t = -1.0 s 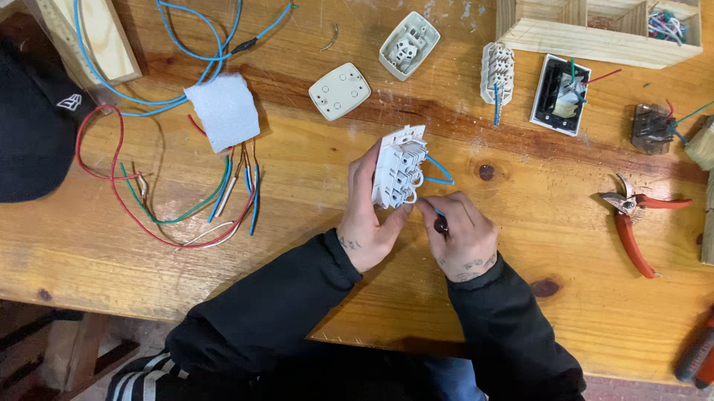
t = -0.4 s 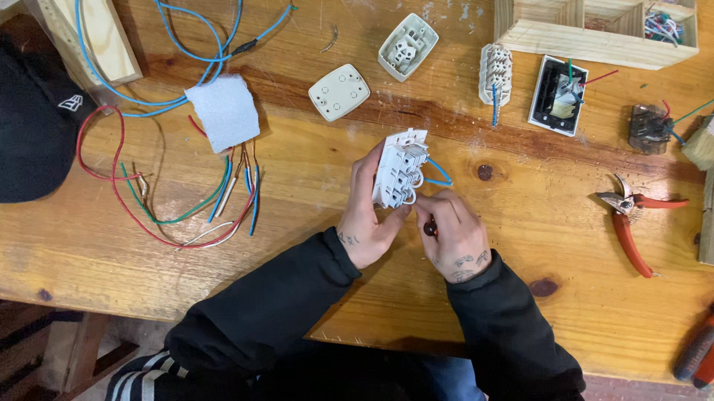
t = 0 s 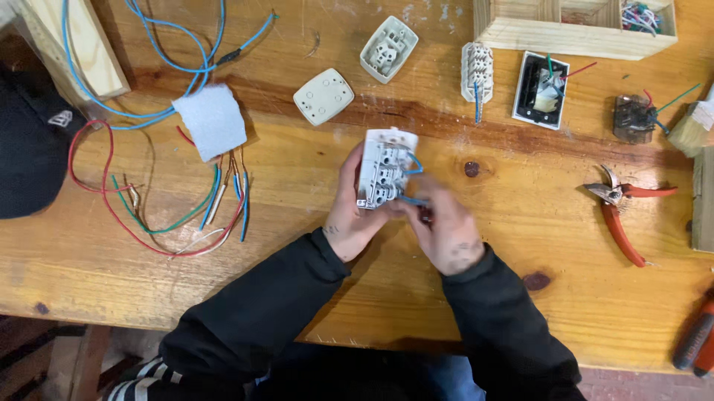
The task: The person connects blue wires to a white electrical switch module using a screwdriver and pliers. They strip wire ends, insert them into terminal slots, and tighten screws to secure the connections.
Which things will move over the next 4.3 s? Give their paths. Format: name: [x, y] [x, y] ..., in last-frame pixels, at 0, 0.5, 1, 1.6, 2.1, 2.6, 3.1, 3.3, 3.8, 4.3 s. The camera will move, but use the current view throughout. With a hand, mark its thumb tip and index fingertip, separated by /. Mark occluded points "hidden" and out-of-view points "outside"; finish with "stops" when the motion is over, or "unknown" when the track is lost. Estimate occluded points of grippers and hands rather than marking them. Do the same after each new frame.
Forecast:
white switch module with blue wires: [386, 169] [396, 173] [403, 181] [389, 172] [391, 174] [384, 165] [378, 163] stops
red-handled screwdriver: [425, 212] [504, 208] [464, 219] [453, 193] [452, 199] [441, 202] [439, 192] [439, 200] [442, 186] [437, 190]
left hand: [401, 202]/[365, 140] [378, 193]/[376, 148] [384, 201]/[385, 152] [383, 192]/[369, 143] [390, 193]/[374, 140] [381, 191]/[370, 133] [384, 192]/[360, 134] stops
right hand: [412, 200]/[419, 195] [549, 210]/[523, 203] [521, 243]/[519, 229] [496, 208]/[488, 185] [471, 199]/[477, 194] [461, 210]/[463, 202] [474, 211]/[475, 192] [477, 206]/[468, 203] [491, 200]/[482, 180] [477, 204]/[465, 187]

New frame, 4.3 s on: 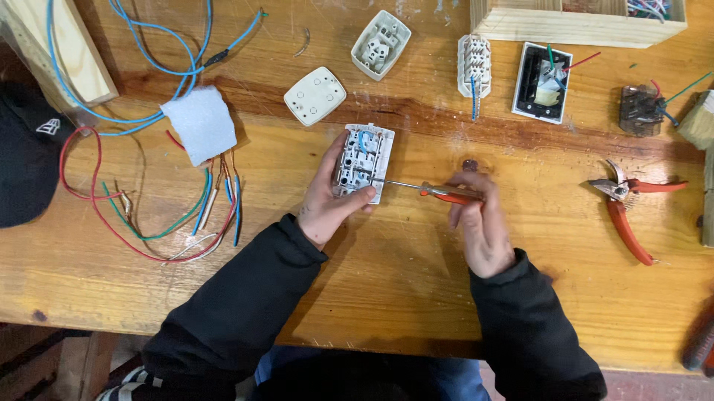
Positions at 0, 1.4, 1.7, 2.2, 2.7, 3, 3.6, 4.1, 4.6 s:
white switch module with blue wires: [365, 164] [371, 170] [376, 175] [380, 181] [377, 178] [388, 208] [404, 209] [600, 190] [586, 134]
red-handled screwdriver: [428, 189] [409, 235] [406, 235] [403, 232] [415, 238] [477, 207] [466, 204] [675, 225] [658, 103]
left hand: [374, 193]/[347, 132] [373, 208]/[367, 139] [378, 215]/[377, 147] [379, 217]/[381, 150] [379, 218]/[379, 147] [371, 234]/[384, 176] [376, 241]/[396, 178] [375, 229]/[395, 195] [372, 232]/[394, 201]
right hand: [469, 204]/[457, 186] [418, 226]/[407, 247] [414, 239]/[403, 253] [409, 230]/[394, 236] [427, 228]/[405, 240] [466, 207]/[459, 219] [449, 209]/[445, 195] [639, 215]/[646, 206] [637, 115]/[629, 105]

